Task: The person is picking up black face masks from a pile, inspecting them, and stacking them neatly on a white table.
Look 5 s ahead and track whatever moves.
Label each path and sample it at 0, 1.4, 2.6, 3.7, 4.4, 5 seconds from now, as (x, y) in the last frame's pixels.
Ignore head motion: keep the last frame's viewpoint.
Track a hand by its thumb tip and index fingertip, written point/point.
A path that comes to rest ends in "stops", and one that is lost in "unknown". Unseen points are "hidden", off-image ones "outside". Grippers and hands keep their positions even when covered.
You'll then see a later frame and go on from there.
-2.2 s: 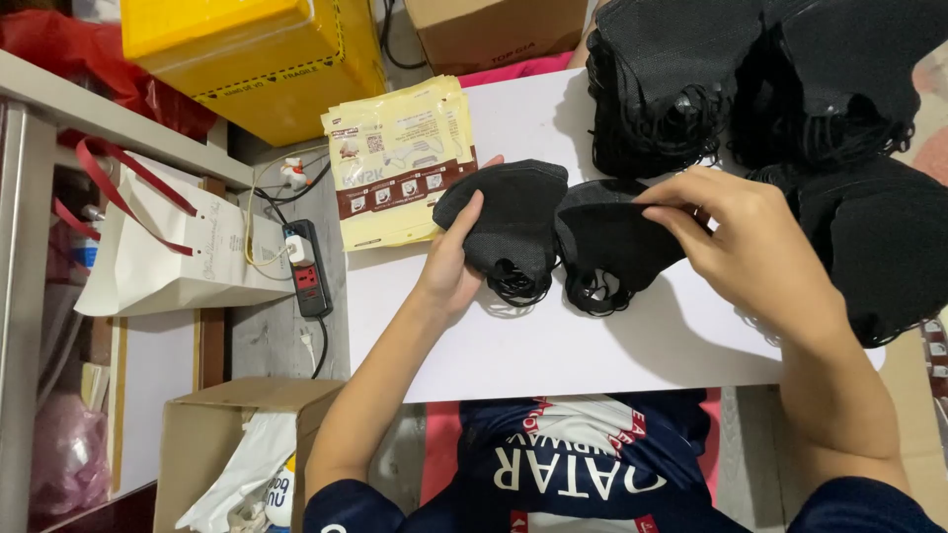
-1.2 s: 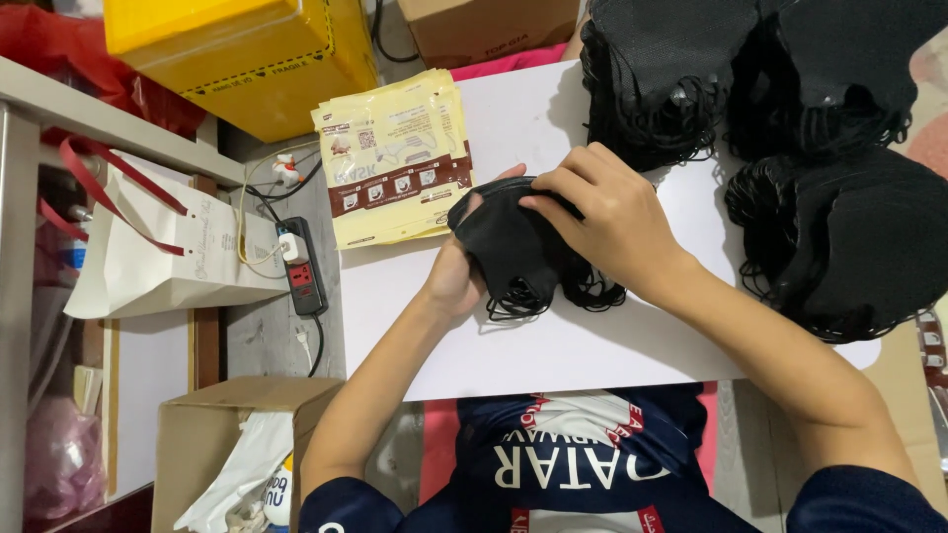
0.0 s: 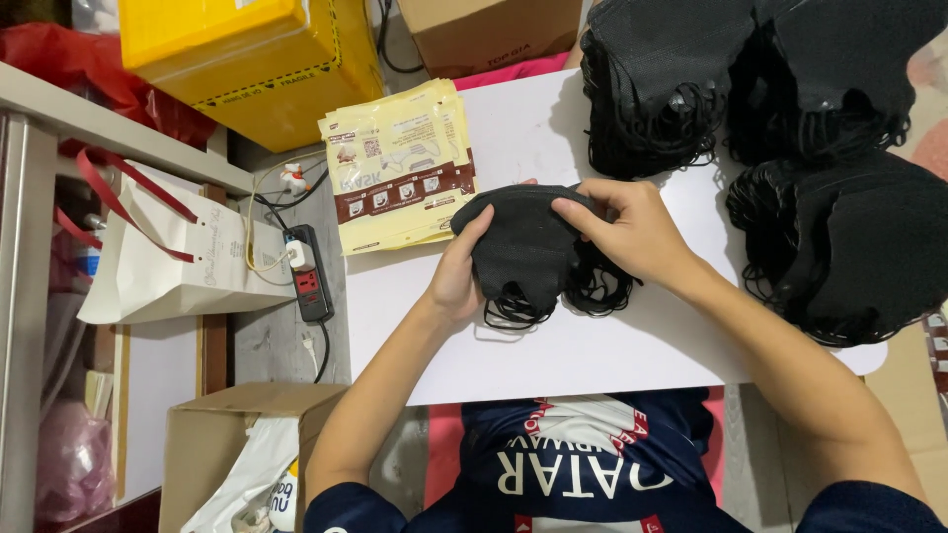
stack of black face masks: (523, 244) (525, 244) (508, 225) (503, 221) (511, 212) (526, 237)
black face mask: hidden hidden (590, 237) (601, 243) (533, 259) (533, 255)
left hand: (495, 200)/(528, 185) (513, 204)/(531, 192) (481, 200)/(493, 188) (477, 186)/(492, 176) (507, 213)/(518, 208) (478, 214)/(525, 202)
right hand: (557, 199)/(572, 225) (555, 203)/(577, 226) (616, 229)/(602, 184) (633, 226)/(634, 219) (554, 217)/(566, 217) (557, 197)/(572, 200)

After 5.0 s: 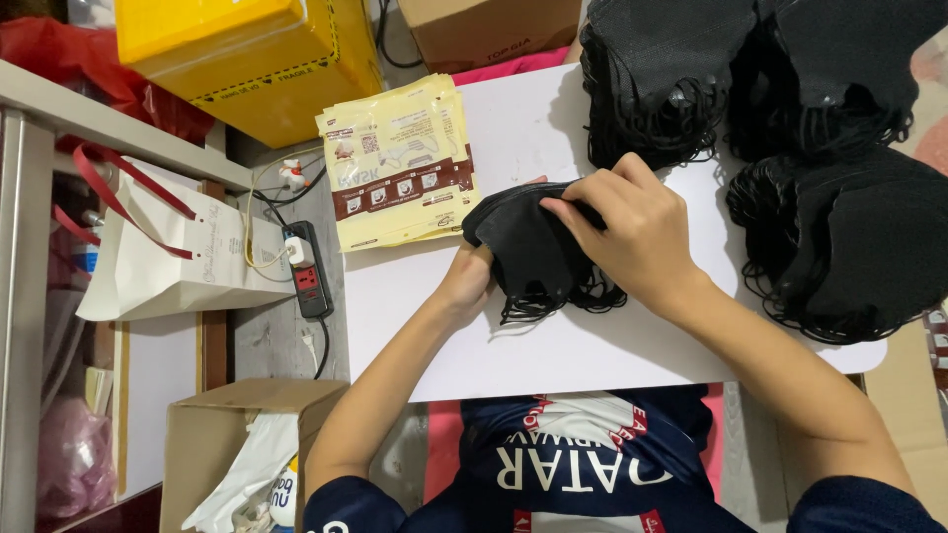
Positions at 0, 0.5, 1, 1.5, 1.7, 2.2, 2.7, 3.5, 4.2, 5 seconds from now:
left hand: (477, 211)/(524, 198) (513, 205)/(525, 181) (496, 217)/(507, 183) (497, 223)/(507, 185) (496, 221)/(507, 188) (510, 218)/(513, 167) (512, 216)/(517, 204) (512, 217)/(516, 208) (482, 199)/(496, 187) (485, 204)/(498, 187)
right hand: (556, 194)/(571, 197) (554, 193)/(575, 175) (549, 198)/(555, 216) (555, 197)/(562, 223) (556, 199)/(563, 227) (552, 196)/(560, 223) (556, 199)/(556, 219) (549, 205)/(555, 222) (603, 214)/(596, 189) (604, 225)/(602, 183)

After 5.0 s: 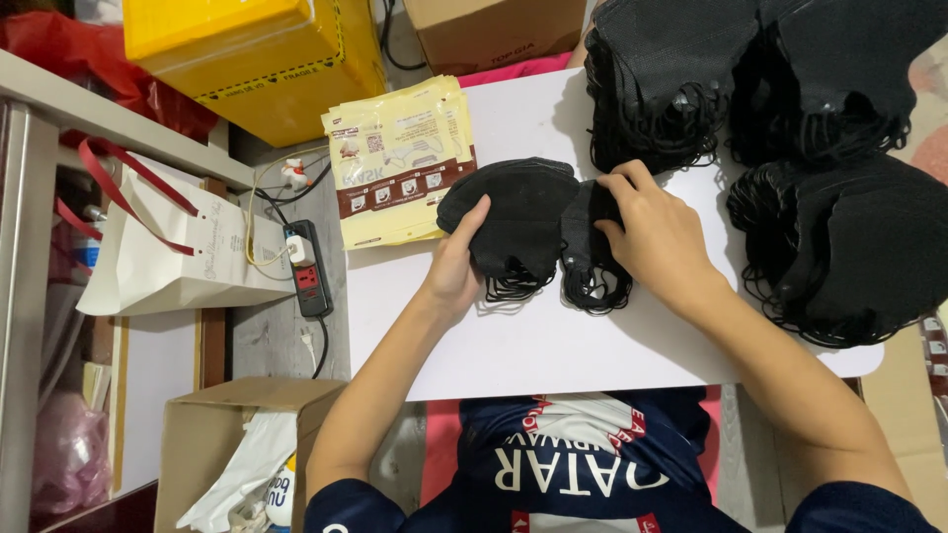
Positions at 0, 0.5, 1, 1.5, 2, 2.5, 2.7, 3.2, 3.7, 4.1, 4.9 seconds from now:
stack of black face masks: (515, 219) (516, 221) (515, 220) (511, 215) (504, 210) (520, 219) (523, 238) (526, 240) stops
black face mask: (590, 237) (590, 237) (592, 238) (592, 240) (612, 270) (526, 271) (526, 258) (530, 256) hidden hidden hidden
left hand: (490, 202)/(503, 187) (489, 204)/(503, 190) (487, 202)/(501, 187) (481, 196)/(498, 183) (470, 189)/(493, 177) (516, 223)/(524, 207) (527, 234)/(540, 181) (504, 218)/(544, 188) (509, 210)/(528, 169) (485, 204)/(508, 171) (501, 213)/(522, 168)
right hand: (607, 225)/(605, 184) (604, 227)/(600, 184) (609, 208)/(602, 193) (600, 191)/(595, 196) (606, 232)/(615, 252) (559, 240)/(546, 231) (563, 220)/(549, 196) (565, 220)/(550, 198) (569, 208)/(561, 177) (576, 208)/(558, 200) (566, 212)/(561, 207)

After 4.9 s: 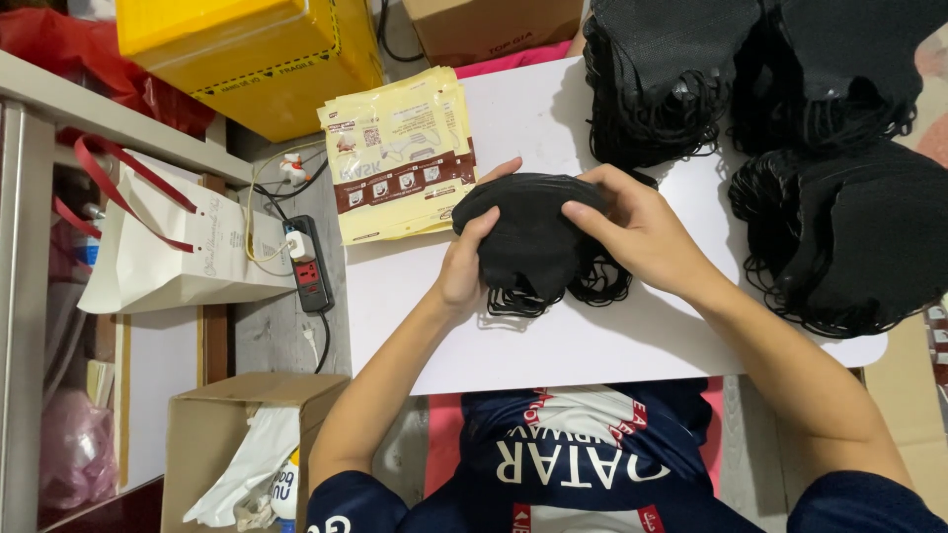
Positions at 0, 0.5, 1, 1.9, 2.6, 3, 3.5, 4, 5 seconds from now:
stack of black face masks: (527, 234) (532, 235) (516, 218) (509, 213) (507, 212) (504, 212) (503, 211) (504, 206) (520, 225)
black face mask: hidden hidden hidden (591, 227) (591, 227) (588, 228) (588, 229) (626, 271) (539, 254)
left hand: (497, 206)/(518, 160) (510, 225)/(517, 202) (494, 189)/(500, 188) (484, 192)/(490, 182) (483, 191)/(494, 186) (481, 188)/(490, 179) (480, 190)/(488, 176) (475, 190)/(495, 179) (479, 219)/(527, 200)
right hand: (563, 204)/(558, 198) (565, 204)/(565, 197) (604, 198)/(598, 193) (620, 220)/(594, 169) (619, 220)/(587, 175) (617, 215)/(592, 177) (606, 201)/(601, 193) (603, 269)/(621, 264) (559, 201)/(560, 184)

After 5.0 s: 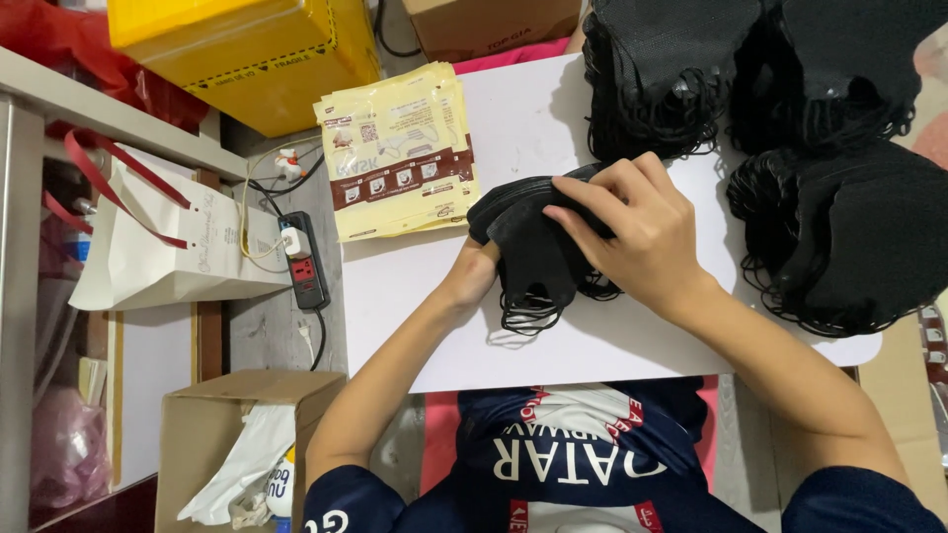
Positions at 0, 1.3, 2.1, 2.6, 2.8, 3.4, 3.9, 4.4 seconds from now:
stack of black face masks: (520, 222) (526, 228) (532, 230) (534, 229) (529, 225) (527, 223) (510, 205) (509, 205)
left hand: (479, 216)/(527, 198) (497, 199)/(517, 201) (494, 216)/(523, 193) (514, 211)/(517, 188) (505, 210)/(511, 184) (515, 216)/(508, 196) (494, 193)/(492, 180) (492, 194)/(492, 181)
right hand: (560, 198)/(561, 181) (571, 207)/(580, 215) (565, 207)/(574, 217) (563, 202)/(570, 213) (567, 205)/(569, 212) (609, 166)/(581, 206) (610, 220)/(597, 171) (607, 213)/(598, 176)

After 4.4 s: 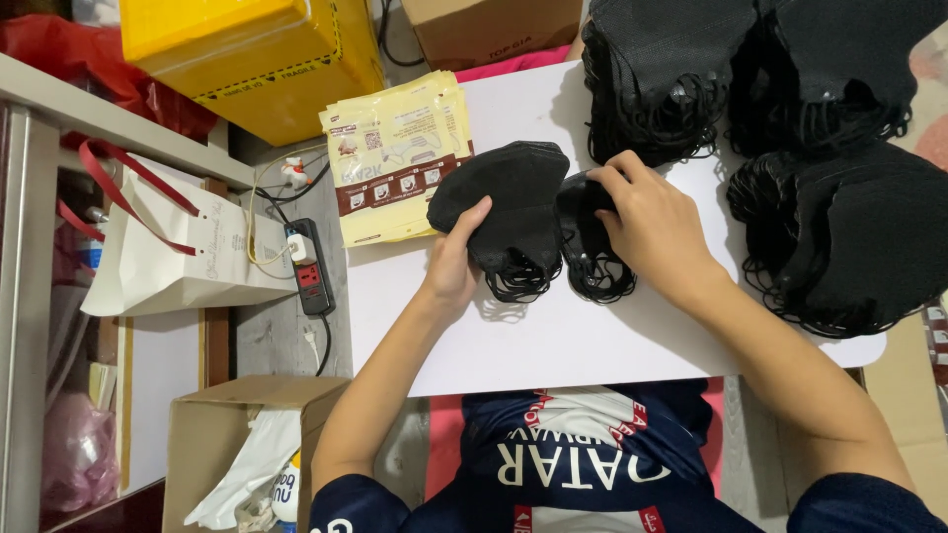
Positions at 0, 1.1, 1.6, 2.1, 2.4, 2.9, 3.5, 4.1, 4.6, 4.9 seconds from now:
stack of black face masks: (510, 210) (500, 199) (496, 196) (521, 205) (530, 224) (540, 234) (529, 228) (498, 208) (487, 203) (505, 211)
black face mask: (590, 227) (595, 226) (604, 234) (539, 259) (541, 254) hidden hidden hidden hidden hidden
left hand: (492, 199)/(492, 186) (482, 191)/(490, 184) (477, 190)/(480, 179) (520, 215)/(517, 198) (503, 235)/(520, 209) (517, 229)/(528, 206) (504, 211)/(513, 196) (478, 187)/(481, 172) (465, 187)/(462, 167) (488, 199)/(480, 175)
right hand: (607, 216)/(597, 181) (607, 186)/(600, 186) (606, 221)/(599, 222) (559, 229)/(561, 219) (558, 209)/(561, 202) (559, 205)/(577, 152) (556, 215)/(563, 203) (578, 191)/(570, 177) (587, 192)/(582, 176) (577, 212)/(570, 194)

